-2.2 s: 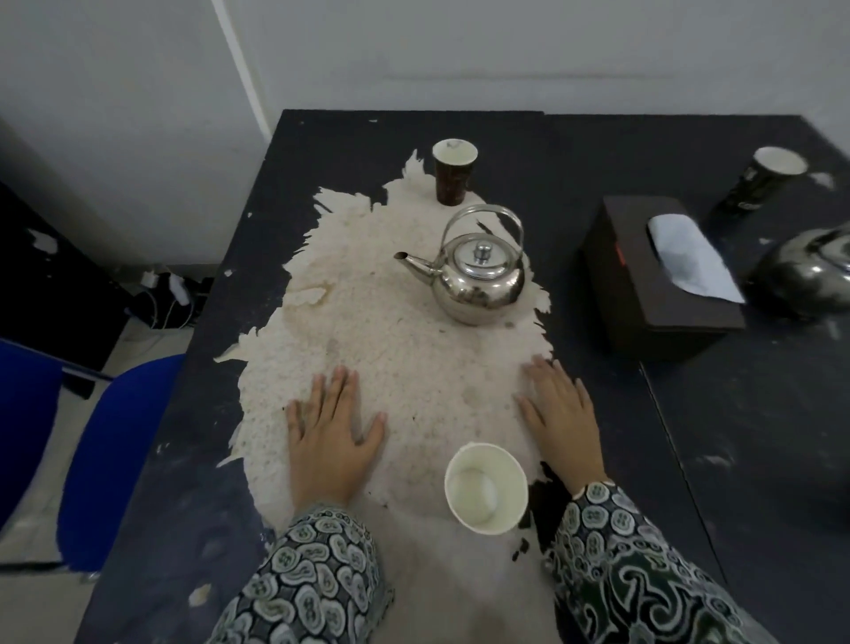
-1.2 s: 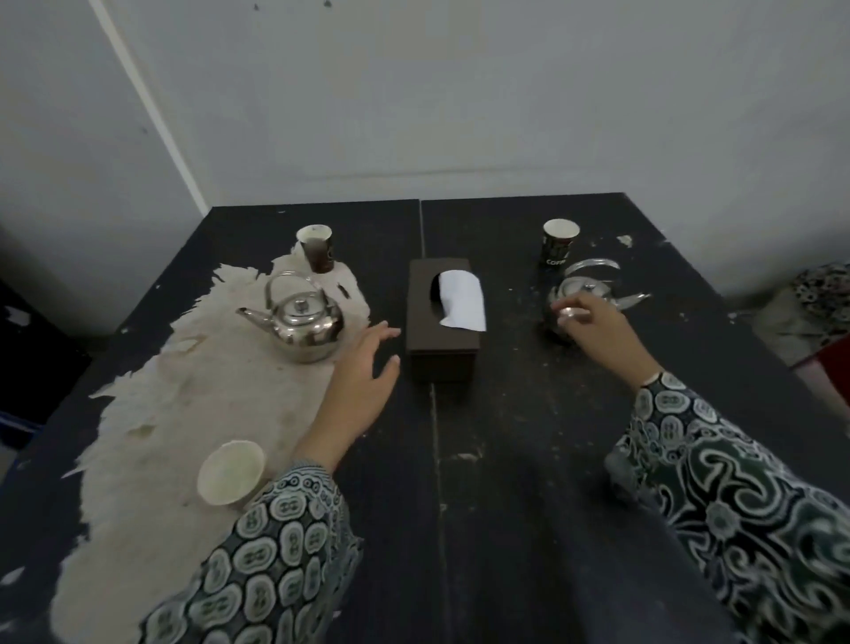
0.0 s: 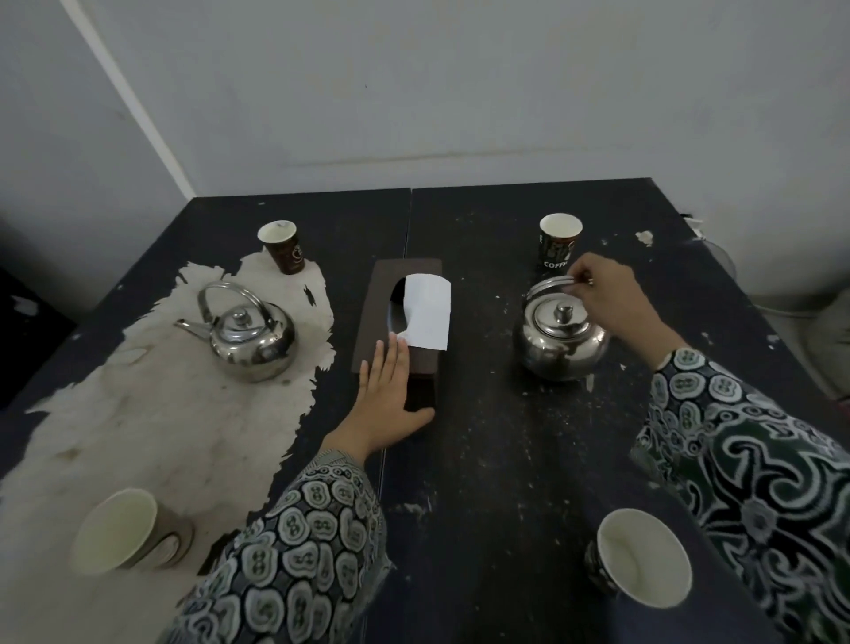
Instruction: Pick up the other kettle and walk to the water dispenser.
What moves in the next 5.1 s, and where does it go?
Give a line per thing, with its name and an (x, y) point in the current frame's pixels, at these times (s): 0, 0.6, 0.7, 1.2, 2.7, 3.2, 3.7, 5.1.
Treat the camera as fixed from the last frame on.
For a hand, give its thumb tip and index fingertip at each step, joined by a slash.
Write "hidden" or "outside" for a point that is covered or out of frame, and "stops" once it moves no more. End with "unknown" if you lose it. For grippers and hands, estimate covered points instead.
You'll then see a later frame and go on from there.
stainless steel kettle: (562, 339) (408, 369) (310, 404) outside outside outside outside outside
round steel kettle lid with knob: (562, 316) (383, 332) (252, 371) outside outside outside outside outside
left hand: (431, 406)/(400, 332) (274, 336)/(297, 303) (116, 376)/(160, 360) unknown
right hand: (563, 286)/(565, 281) (314, 263)/(318, 253) (145, 293)/(155, 283) unknown

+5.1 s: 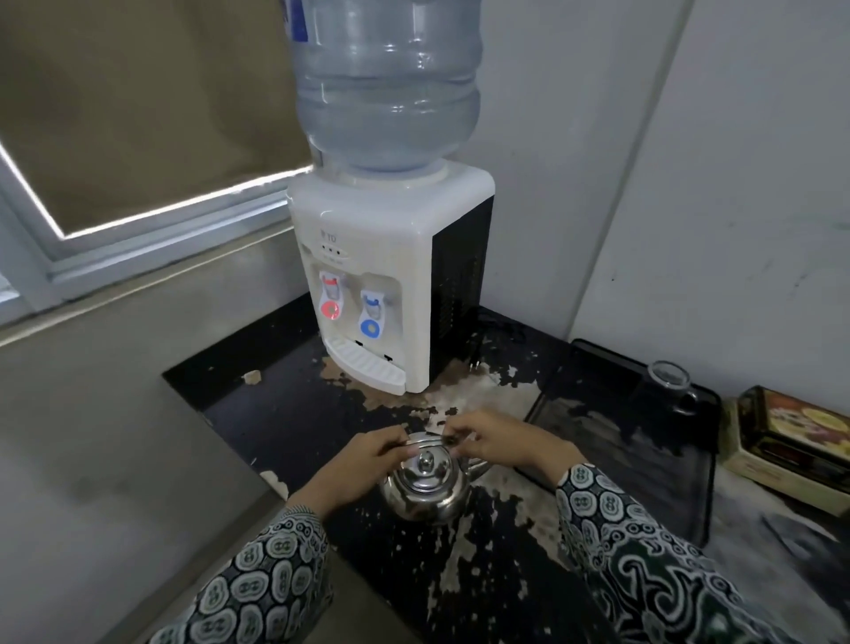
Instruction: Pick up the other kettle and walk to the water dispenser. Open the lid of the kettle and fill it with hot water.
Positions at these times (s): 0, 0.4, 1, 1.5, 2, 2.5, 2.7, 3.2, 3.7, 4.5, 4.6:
round steel kettle lid with knob: (425, 465) (426, 468) (423, 470) (419, 469) (418, 469) (420, 469) (419, 469) (420, 467) (418, 465) (419, 456) (426, 445)
left hand: (419, 447)/(404, 463) (409, 440)/(406, 458) (393, 433)/(403, 424) (428, 500)/(408, 440) (423, 492)/(409, 444) (424, 495)/(410, 443) (423, 498)/(409, 444) (424, 502)/(412, 448) (431, 498)/(412, 446) (438, 502)/(409, 448) (438, 503)/(410, 448)
right hand: (450, 453)/(449, 449) (444, 449)/(449, 450) (437, 433)/(428, 421) (414, 469)/(414, 437) (422, 474)/(411, 446) (417, 472)/(417, 439) (416, 471)/(417, 440) (413, 492)/(419, 450) (415, 491)/(416, 447) (423, 441)/(424, 448) (426, 428)/(426, 439)

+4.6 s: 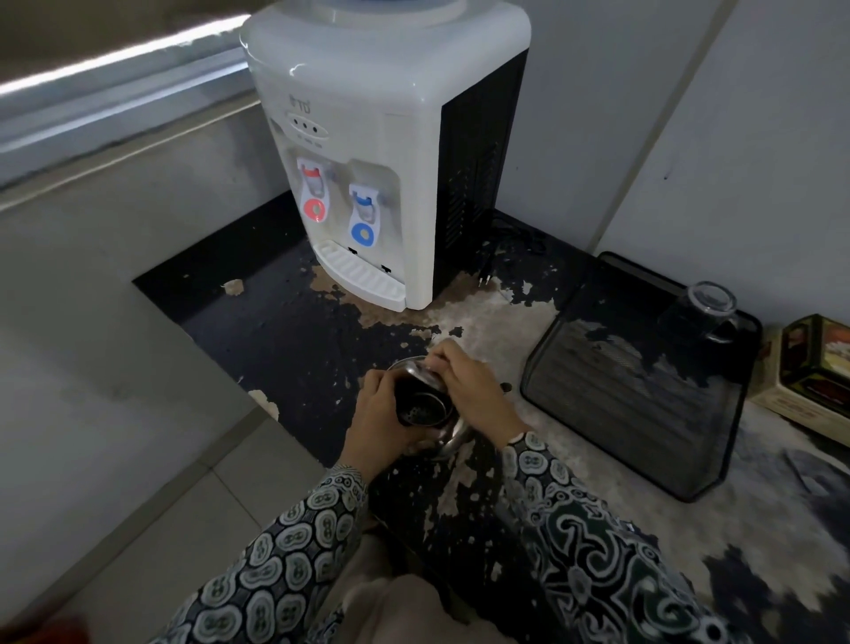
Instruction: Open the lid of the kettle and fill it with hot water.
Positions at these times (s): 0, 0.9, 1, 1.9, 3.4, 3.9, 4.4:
stainless steel kettle: (425, 409) (424, 407) (424, 408) (407, 411) (302, 247) (293, 245) (299, 233)
round steel kettle lid with knob: (428, 372) (477, 374) stops
left hand: (439, 435)/(409, 374) (440, 433)/(413, 372) (435, 414)/(410, 369) (382, 393)/(366, 398) (320, 279)/(286, 233) (318, 284)/(280, 231) (333, 253)/(296, 224)
right hand: (428, 356)/(427, 367) (481, 359)/(477, 355) (495, 359)/(492, 354) (418, 416)/(434, 382) (325, 278)/(328, 233) (317, 257)/(316, 234) (320, 224)/(304, 213)

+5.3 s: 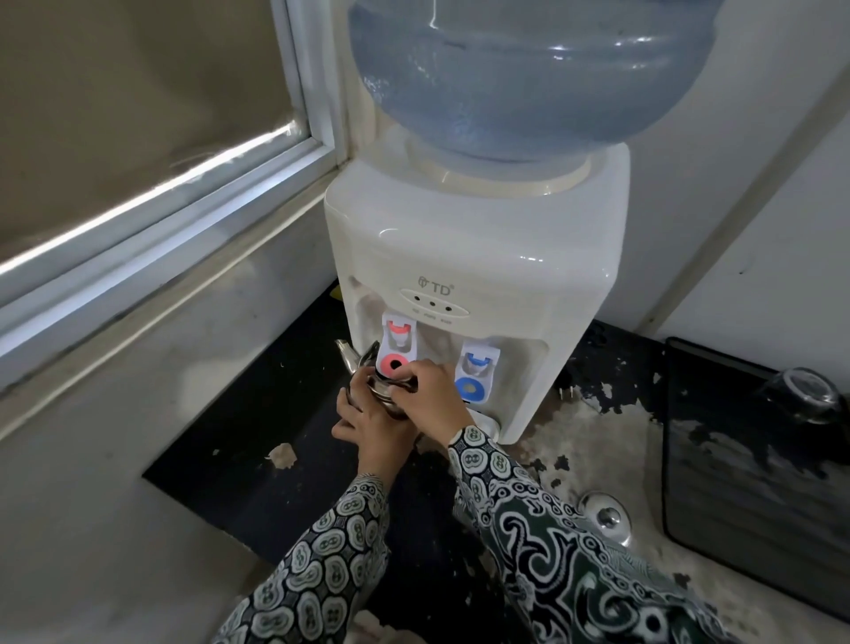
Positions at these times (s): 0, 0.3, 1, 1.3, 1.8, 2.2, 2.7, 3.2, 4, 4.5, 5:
right hand: (388, 390)/(392, 377) (385, 397)/(386, 375) (424, 421)/(407, 386) (430, 423)/(407, 386) (434, 432)/(406, 387) (434, 435)/(406, 387) (434, 436)/(407, 385) (427, 394)/(417, 387) (412, 337)/(412, 360) stops

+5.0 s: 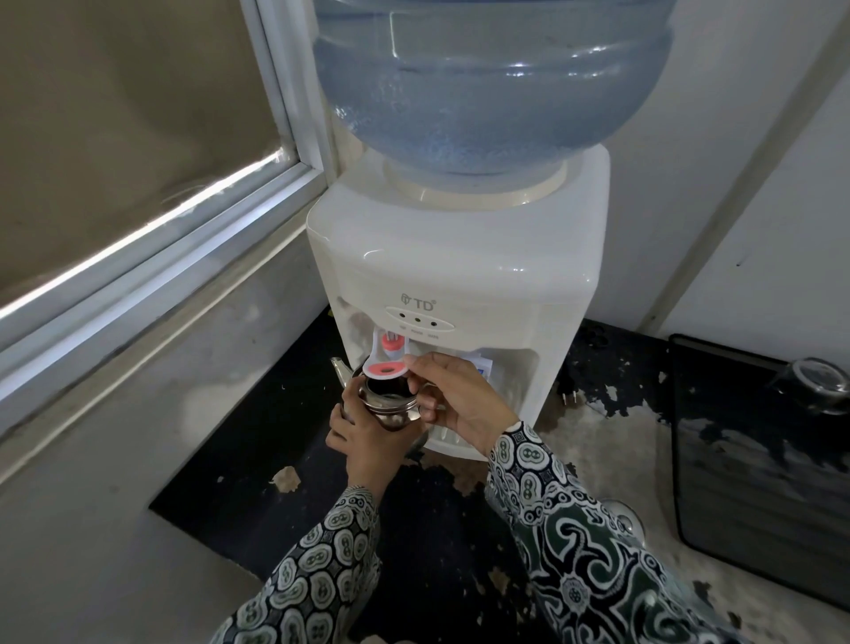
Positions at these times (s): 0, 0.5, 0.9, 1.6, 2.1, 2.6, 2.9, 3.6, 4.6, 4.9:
stainless steel kettle: (390, 400) (390, 406) (388, 404) (392, 444) (472, 547) (490, 575) (500, 580) (488, 584) (492, 594) (497, 602)
round steel kettle lid with knob: (626, 522) (626, 522) (626, 522) (626, 522) (626, 522) (615, 531) (587, 507) (482, 565) (487, 565) (495, 572)
red and white hot water tap lever: (386, 368) (393, 388) (394, 378) stops
left hand: (423, 420)/(359, 379) (421, 424)/(359, 380) (415, 422)/(361, 380) (433, 485)/(364, 446) (518, 604)/(451, 534) (537, 636)/(454, 576) (542, 605)/(454, 531) (536, 613)/(454, 536) (495, 600)/(463, 547) (455, 553)/(451, 518)
right hand: (401, 358)/(409, 376) (416, 397)/(413, 399) (410, 405)/(407, 394) (439, 464)/(437, 457) (508, 526)/(503, 507) (631, 545)/(611, 511) (592, 512)/(585, 498) (484, 574)/(468, 541) (510, 584)/(473, 538) (506, 562)/(479, 546)

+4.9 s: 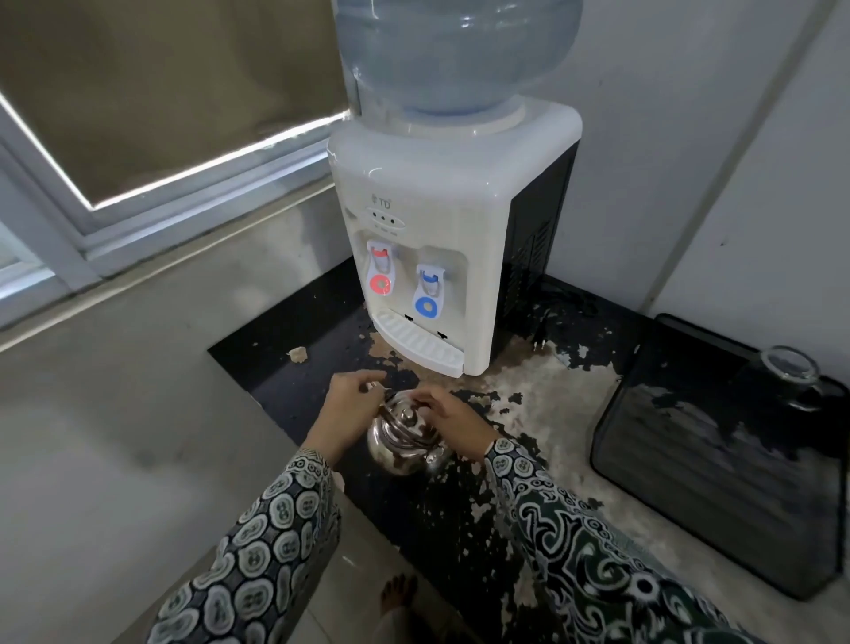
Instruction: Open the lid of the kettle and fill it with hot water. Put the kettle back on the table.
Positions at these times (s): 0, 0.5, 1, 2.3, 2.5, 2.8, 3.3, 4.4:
stainless steel kettle: (404, 438) (400, 443) (453, 582) hidden hidden hidden hidden hidden
round steel kettle lid with knob: (408, 418) (403, 425) (455, 547) hidden hidden hidden hidden hidden
left hand: (379, 392)/(387, 376) (393, 402)/(399, 398) (445, 513)/(430, 516) unknown
right hand: (418, 414)/(403, 401) (398, 422)/(403, 419) (465, 515)/(469, 518) unknown

